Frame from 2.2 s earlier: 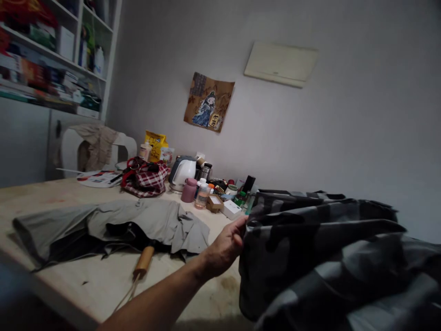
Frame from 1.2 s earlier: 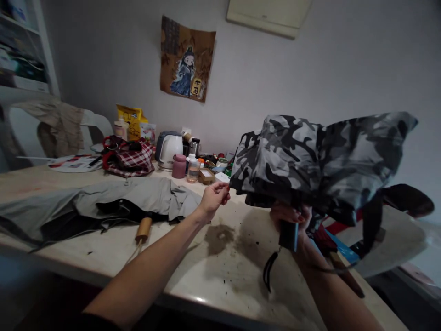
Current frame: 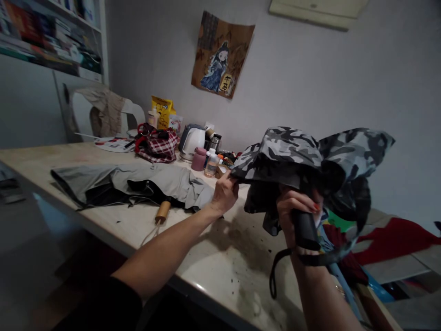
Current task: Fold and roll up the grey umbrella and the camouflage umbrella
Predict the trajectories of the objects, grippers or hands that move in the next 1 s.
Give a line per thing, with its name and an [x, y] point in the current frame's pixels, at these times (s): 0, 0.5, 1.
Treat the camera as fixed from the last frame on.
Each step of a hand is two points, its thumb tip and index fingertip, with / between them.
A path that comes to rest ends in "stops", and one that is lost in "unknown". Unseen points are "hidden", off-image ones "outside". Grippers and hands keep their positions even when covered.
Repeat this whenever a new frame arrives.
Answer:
camouflage folding umbrella: [303, 170] [322, 173] [318, 177]
left hand: [235, 184]/[242, 181] [249, 188]/[251, 169] unknown
right hand: [317, 199]/[312, 209] [333, 196]/[331, 210] [320, 197]/[316, 212]

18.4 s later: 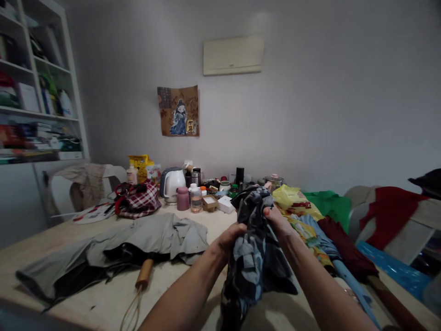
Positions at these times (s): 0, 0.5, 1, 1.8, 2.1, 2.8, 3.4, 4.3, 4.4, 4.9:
camouflage folding umbrella: [252, 250] [270, 249] [267, 239] [262, 225] [268, 229] [281, 214] [279, 238] [262, 223] stops
left hand: [252, 233]/[263, 232] [267, 255]/[279, 245] [275, 246]/[273, 243] [270, 243]/[267, 234] [274, 255]/[273, 241] [257, 215]/[246, 214] [247, 234]/[292, 256] [266, 239]/[263, 223] [267, 244]/[262, 223] [266, 254]/[264, 245]
right hand: [265, 208]/[250, 189] [273, 196]/[270, 179] unknown

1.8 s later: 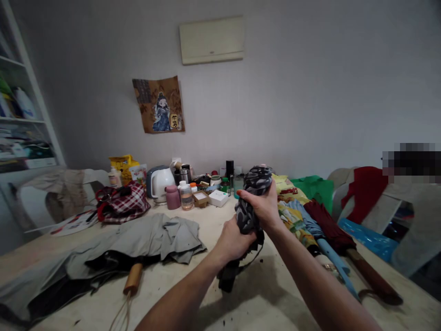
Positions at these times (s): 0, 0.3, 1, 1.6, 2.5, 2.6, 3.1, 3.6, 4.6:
camouflage folding umbrella: [248, 216] [254, 219] [266, 203] [263, 227] [247, 214] [245, 214] [246, 217] [242, 214] [234, 214]
left hand: [257, 232]/[255, 224] [261, 244]/[259, 230] [243, 207]/[234, 207] [232, 227]/[277, 243] [250, 230]/[249, 213] [251, 235]/[248, 214] [251, 244]/[251, 235] [249, 245]/[247, 232] [246, 226]/[238, 224]
right hand: [241, 189]/[258, 176] [249, 188]/[257, 179] [269, 180]/[270, 178] [273, 199]/[263, 197] unknown

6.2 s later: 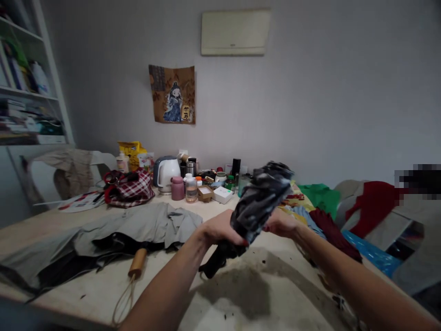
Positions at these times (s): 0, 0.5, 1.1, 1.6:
camouflage folding umbrella: [252, 211] [231, 204] stops
left hand: [246, 248]/[247, 234] [239, 216]/[234, 210] [239, 216]/[234, 211] [245, 214]/[238, 211]

